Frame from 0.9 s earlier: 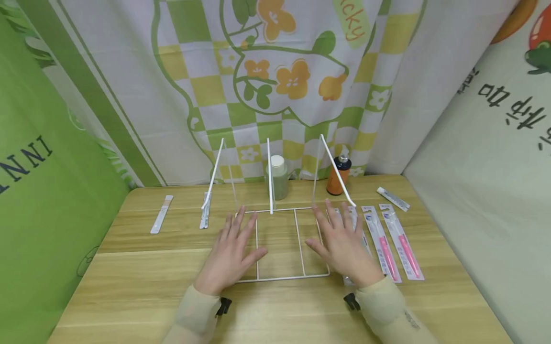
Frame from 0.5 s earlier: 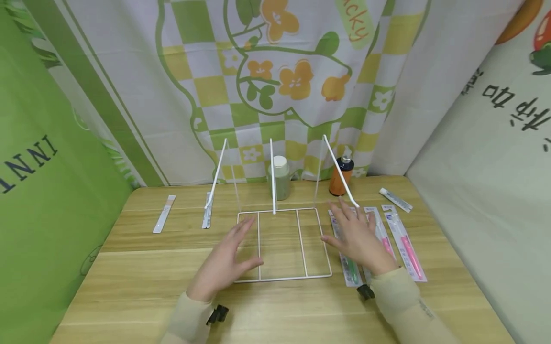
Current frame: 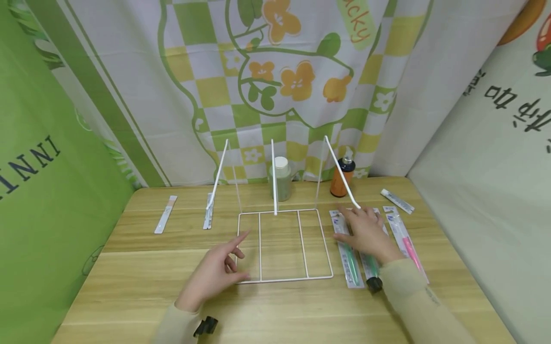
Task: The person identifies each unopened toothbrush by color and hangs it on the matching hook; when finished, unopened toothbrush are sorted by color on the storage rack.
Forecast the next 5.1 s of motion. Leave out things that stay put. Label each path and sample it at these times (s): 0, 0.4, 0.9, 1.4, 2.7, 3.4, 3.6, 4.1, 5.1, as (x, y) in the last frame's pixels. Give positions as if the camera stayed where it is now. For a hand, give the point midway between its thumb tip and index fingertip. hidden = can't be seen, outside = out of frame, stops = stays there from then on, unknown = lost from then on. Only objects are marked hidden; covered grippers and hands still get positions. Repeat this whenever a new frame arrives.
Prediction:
packaged green toothbrush: (347, 249) (347, 249) (347, 249) (347, 249) (348, 248) (344, 247) (342, 247) (328, 246) (300, 267)
left hand: (253, 252) (247, 263) (247, 270) stops
right hand: (337, 220) (339, 224) (341, 222) (342, 221) (342, 218) (341, 216) (340, 217) (329, 215) (306, 241)

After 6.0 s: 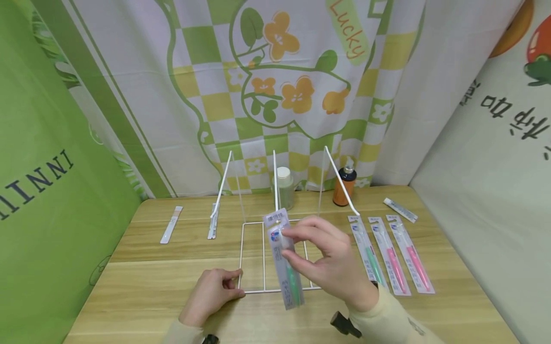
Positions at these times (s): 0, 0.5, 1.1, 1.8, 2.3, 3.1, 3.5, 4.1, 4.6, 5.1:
packaged green toothbrush: (285, 260) (283, 247) (279, 225) (277, 200) (277, 192) (277, 187) stops
right hand: (288, 242) (285, 230) (285, 208) (283, 186) (282, 177) (282, 175) (281, 175) (284, 178) (301, 188) (336, 202)

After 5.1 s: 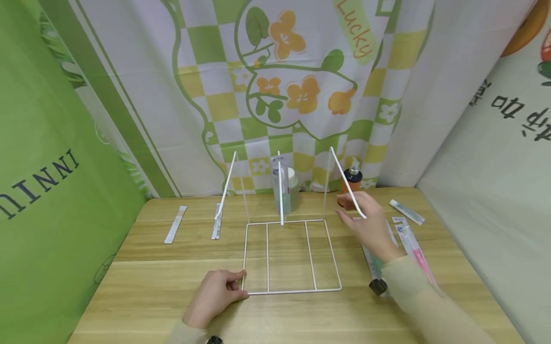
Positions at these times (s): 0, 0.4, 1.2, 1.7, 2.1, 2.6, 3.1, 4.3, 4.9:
packaged green toothbrush: (373, 260) (373, 260) (373, 260) (373, 260) (373, 260) (385, 253) (393, 253) (385, 254) (387, 253)
right hand: (342, 204) (363, 220) (366, 229) (367, 232) (365, 230) (365, 228) (365, 229) (359, 225) (354, 230)

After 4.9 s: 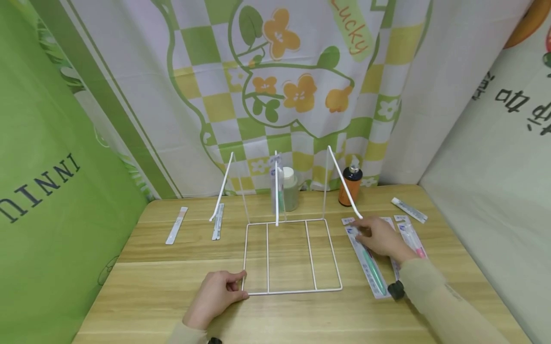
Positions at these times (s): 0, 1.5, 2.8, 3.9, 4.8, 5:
packaged green toothbrush: (366, 257) (352, 252) (297, 266) (284, 228) (279, 206) (279, 203)
right hand: (355, 229) (346, 220) (295, 244) (284, 208) (284, 187) (284, 186)

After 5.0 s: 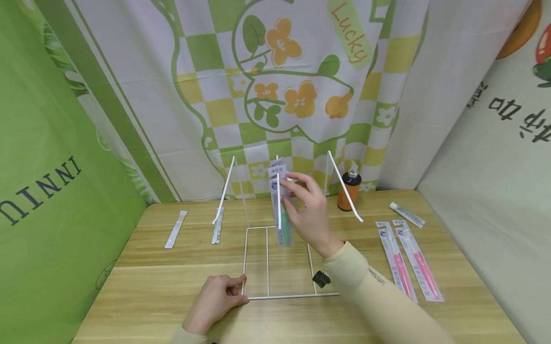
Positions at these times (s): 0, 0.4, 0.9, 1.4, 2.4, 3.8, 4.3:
right hand: (285, 189) (285, 189) (287, 192) (296, 201) (383, 221) (386, 233) (387, 232)

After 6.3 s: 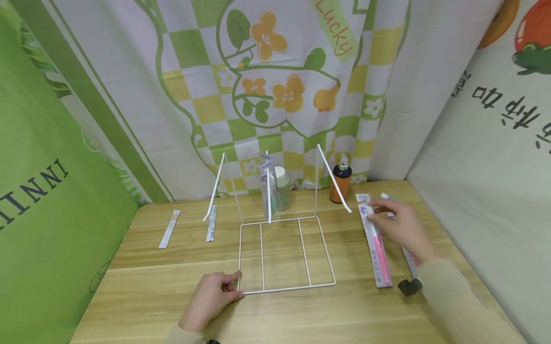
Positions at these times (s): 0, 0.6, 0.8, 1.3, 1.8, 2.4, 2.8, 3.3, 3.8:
packaged pink toothbrush: (375, 240) (361, 235) (361, 239) (362, 251) (355, 248) (345, 227) (334, 214) (328, 196) (324, 186)
right hand: (370, 210) (365, 211) (367, 215) (370, 229) (361, 228) (349, 210) (338, 200) (332, 186) (328, 177)

